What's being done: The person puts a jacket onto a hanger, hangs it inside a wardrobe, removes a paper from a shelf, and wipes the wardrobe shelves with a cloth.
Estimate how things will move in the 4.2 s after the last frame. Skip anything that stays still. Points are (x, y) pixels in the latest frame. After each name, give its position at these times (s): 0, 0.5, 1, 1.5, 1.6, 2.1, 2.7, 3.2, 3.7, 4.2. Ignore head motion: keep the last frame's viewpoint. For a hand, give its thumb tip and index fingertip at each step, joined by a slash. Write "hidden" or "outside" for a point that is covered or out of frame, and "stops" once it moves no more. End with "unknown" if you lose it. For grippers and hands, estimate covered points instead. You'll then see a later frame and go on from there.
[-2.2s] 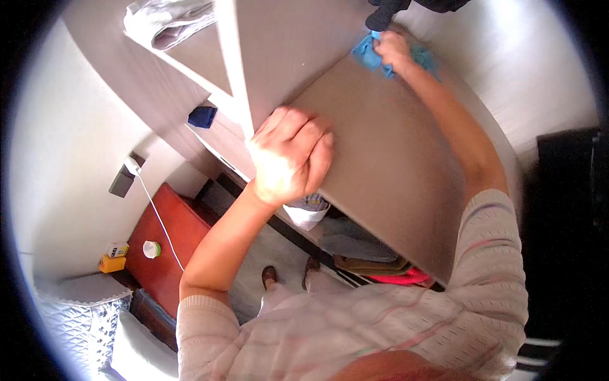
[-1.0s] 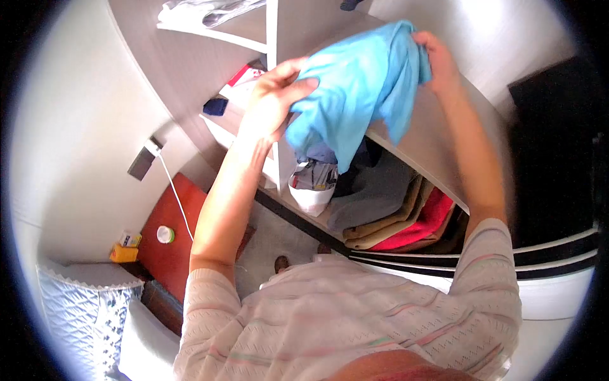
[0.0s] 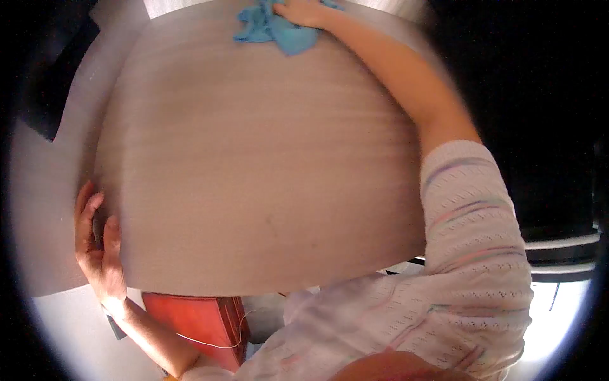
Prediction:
light blue cleaning cloth: (281, 27) (406, 31) (205, 25) (155, 124) (151, 240) (427, 201) (302, 236) (273, 192) (262, 140) (276, 363)
left hand: (111, 220)/(102, 195) (107, 229)/(99, 208) (137, 232)/(121, 207) (101, 264)/(92, 243) (81, 297)/(76, 266) (81, 303)/(87, 275) (88, 296)/(90, 276) (93, 284)/(93, 259) (96, 271)/(93, 245) (187, 376)/(191, 345)
right hand: (277, 17)/(275, 12) (411, 29)/(416, 30) (203, 17)/(213, 12) (129, 120)/(135, 112) (104, 233)/(105, 211) (429, 190)/(430, 159) (298, 224)/(280, 190) (273, 181)/(255, 147) (256, 134)/(249, 104) (324, 340)/(285, 343)

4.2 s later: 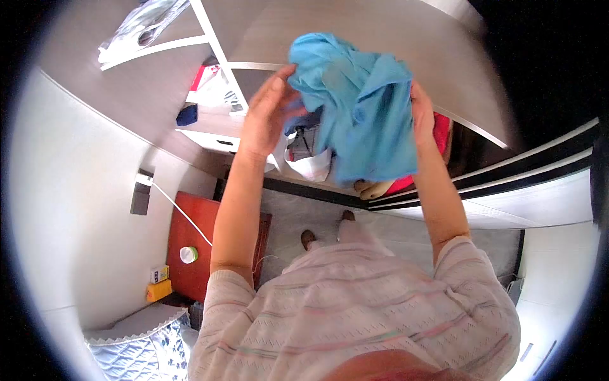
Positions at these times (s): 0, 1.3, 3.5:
light blue cleaning cloth: (357, 107) (405, 44) hidden
left hand: (278, 78)/(296, 70) (433, 62)/(431, 41) unknown
right hand: (402, 75)/(377, 71) (471, 37)/(475, 31) unknown

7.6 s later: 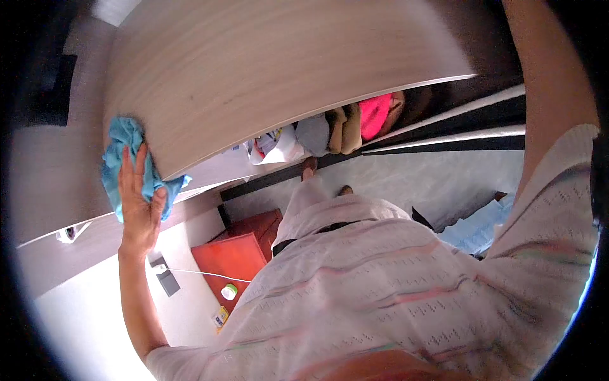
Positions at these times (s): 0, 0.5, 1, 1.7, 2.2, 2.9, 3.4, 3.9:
light blue cleaning cloth: hidden (424, 36) (191, 40) (115, 217) (86, 171) (148, 66) (138, 39) (58, 63)

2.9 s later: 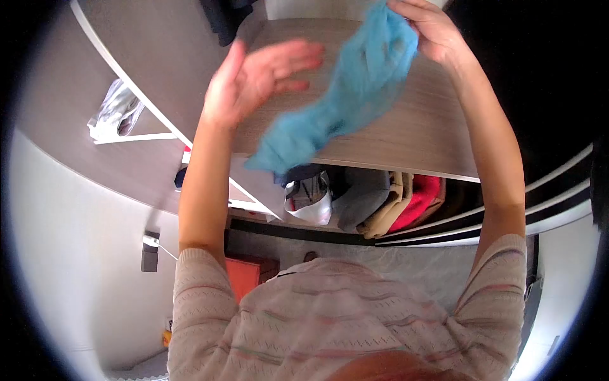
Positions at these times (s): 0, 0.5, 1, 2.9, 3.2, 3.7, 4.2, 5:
light blue cleaning cloth: (352, 90) (386, 82) (366, 44) hidden (323, 93) (297, 64) (434, 55) (346, 34)
left hand: (258, 50)/(310, 39) (316, 13)/(318, 13) outside unknown
right hand: (391, 4)/outside (445, 17)/outside outside unknown

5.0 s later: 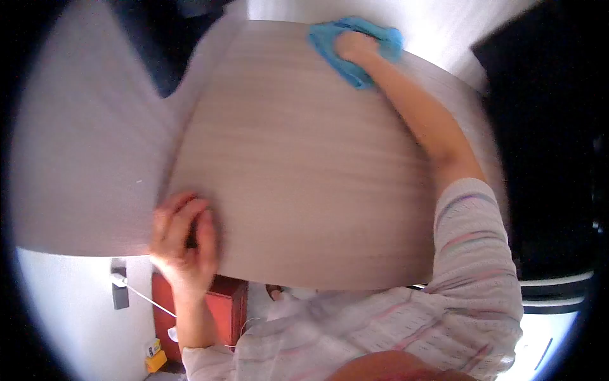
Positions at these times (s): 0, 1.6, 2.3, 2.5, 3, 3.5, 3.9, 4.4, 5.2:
light blue cleaning cloth: (355, 48) (240, 8) (172, 86) (157, 159) (212, 286) (320, 266) (245, 106) (254, 65) hidden
right hand: (339, 43)/(347, 39) outside (151, 61)/(158, 59) (130, 123)/(137, 120) (184, 268)/(180, 243) (417, 234)/(317, 189) (216, 129)/(225, 119) (232, 73)/(240, 78) unknown

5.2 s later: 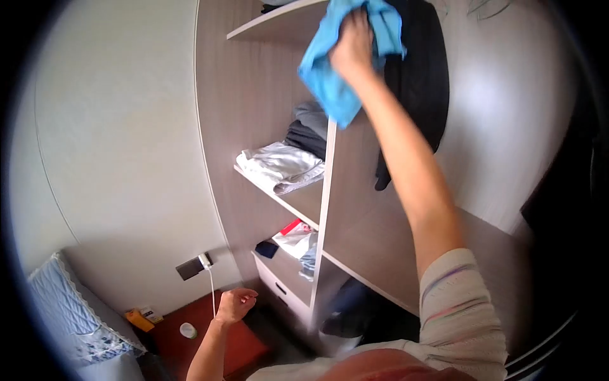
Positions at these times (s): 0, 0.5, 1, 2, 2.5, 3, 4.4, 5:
light blue cleaning cloth: (344, 55) (341, 31) (331, 192) (369, 255) (394, 258) (424, 203) (513, 247) hidden
left hand: (255, 300)/(256, 295) (257, 298)/(258, 295) (274, 294)/(276, 289) (338, 245)/(341, 227) (416, 261)/(400, 233) (436, 201)/(421, 190) (510, 263)/(519, 265) (525, 322)/(530, 327)
right hand: (333, 35)/(337, 13) outside (318, 190)/(337, 162) (390, 231)/(393, 220) (494, 314)/(500, 304) (494, 321)/(499, 314) (481, 280)/(487, 272) (516, 296)/(515, 291)

